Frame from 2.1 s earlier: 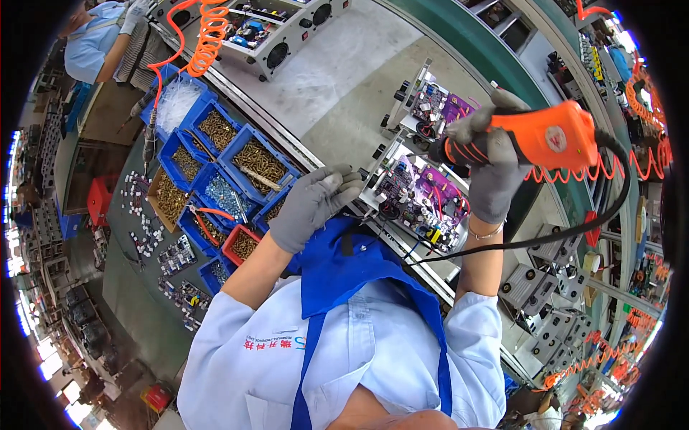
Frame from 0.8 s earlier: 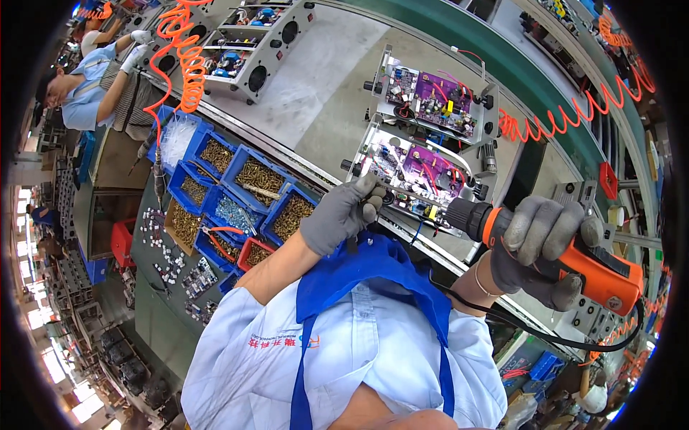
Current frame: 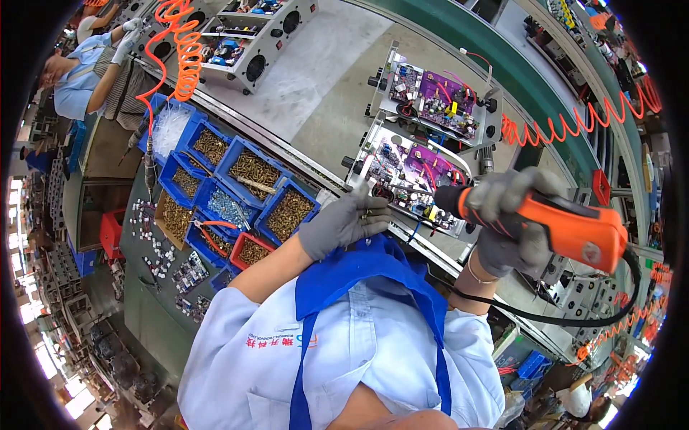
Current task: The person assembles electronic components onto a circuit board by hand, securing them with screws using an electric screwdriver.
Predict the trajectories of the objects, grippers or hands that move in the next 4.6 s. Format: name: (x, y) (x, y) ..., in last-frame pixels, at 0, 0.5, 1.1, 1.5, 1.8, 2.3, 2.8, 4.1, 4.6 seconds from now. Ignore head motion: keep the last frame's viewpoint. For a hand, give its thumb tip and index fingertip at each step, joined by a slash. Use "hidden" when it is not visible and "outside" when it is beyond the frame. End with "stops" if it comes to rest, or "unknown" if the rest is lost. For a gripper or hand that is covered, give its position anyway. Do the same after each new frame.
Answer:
orange electric screwdriver: (538, 223) (502, 198) (528, 218) (527, 233) (520, 224) (470, 169) (430, 150) (564, 309) (573, 270)
left hand: (370, 191)/(386, 202) (355, 201)/(366, 206) (349, 189)/(361, 196) (351, 185)/(362, 198) (345, 185)/(362, 198) (347, 210)/(360, 202) (332, 195)/(344, 195) (434, 208)/(433, 232) (413, 222)/(427, 203)
right hand: (536, 231)/(546, 165) (456, 203)/(458, 152) (518, 236)/(530, 162) (550, 258)/(566, 181) (543, 253)/(556, 174) (425, 179)/(423, 115) (381, 170)/(381, 123) (566, 336)/(592, 306) (564, 270)/(581, 227)

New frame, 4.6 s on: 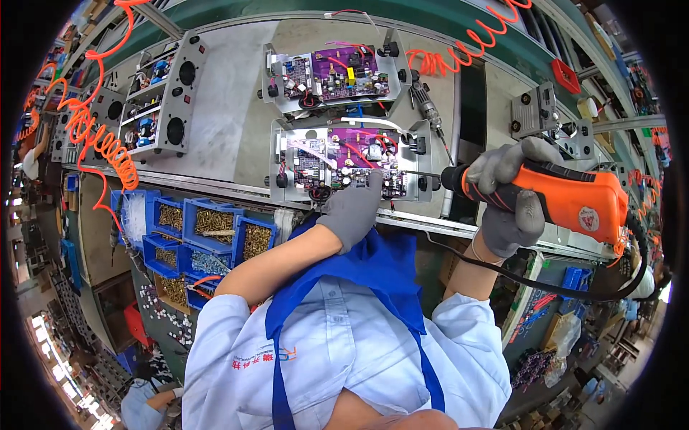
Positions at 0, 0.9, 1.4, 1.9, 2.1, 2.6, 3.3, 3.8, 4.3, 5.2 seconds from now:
orange electric screwdriver: (540, 193) (532, 187) (534, 189) (528, 180) (525, 175) (495, 133) (488, 263) (476, 256) (471, 226) (348, 107)
left hand: (365, 205)/(371, 179) (370, 202)/(370, 178) (367, 204)/(371, 179) (368, 202)/(369, 182) (369, 201)/(370, 182) (368, 200)/(368, 180) (323, 203)/(340, 205) (316, 195)/(327, 206) (314, 195)/(332, 199) (334, 189)/(358, 197)
right hand: (526, 200)/(530, 133) (506, 191)/(512, 127) (508, 193)/(513, 126) (495, 182)/(499, 118) (470, 171)/(483, 124) (437, 156)/(438, 110) (498, 300)/(520, 240) (497, 289)/(517, 217) (504, 260)/(509, 167) (306, 136)/(306, 92)

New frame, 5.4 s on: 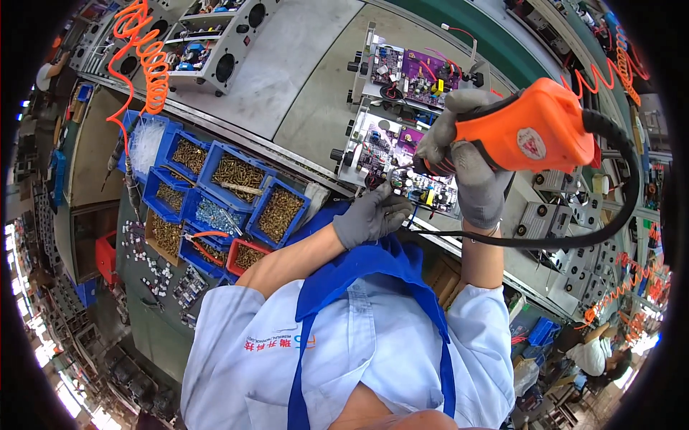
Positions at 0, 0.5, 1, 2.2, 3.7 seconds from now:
orange electric screwdriver: (504, 135) (568, 253) (555, 293) (567, 275) (555, 287)
left hand: (386, 185)/(403, 198) (379, 200)/(388, 206) (388, 190)/(397, 201) (439, 205)/(447, 219) (183, 195)/(177, 193)
right hand: (450, 138)/(448, 96) (555, 275)/(570, 205) (556, 315)/(589, 274) (563, 283)/(583, 237) (575, 304)/(580, 296)

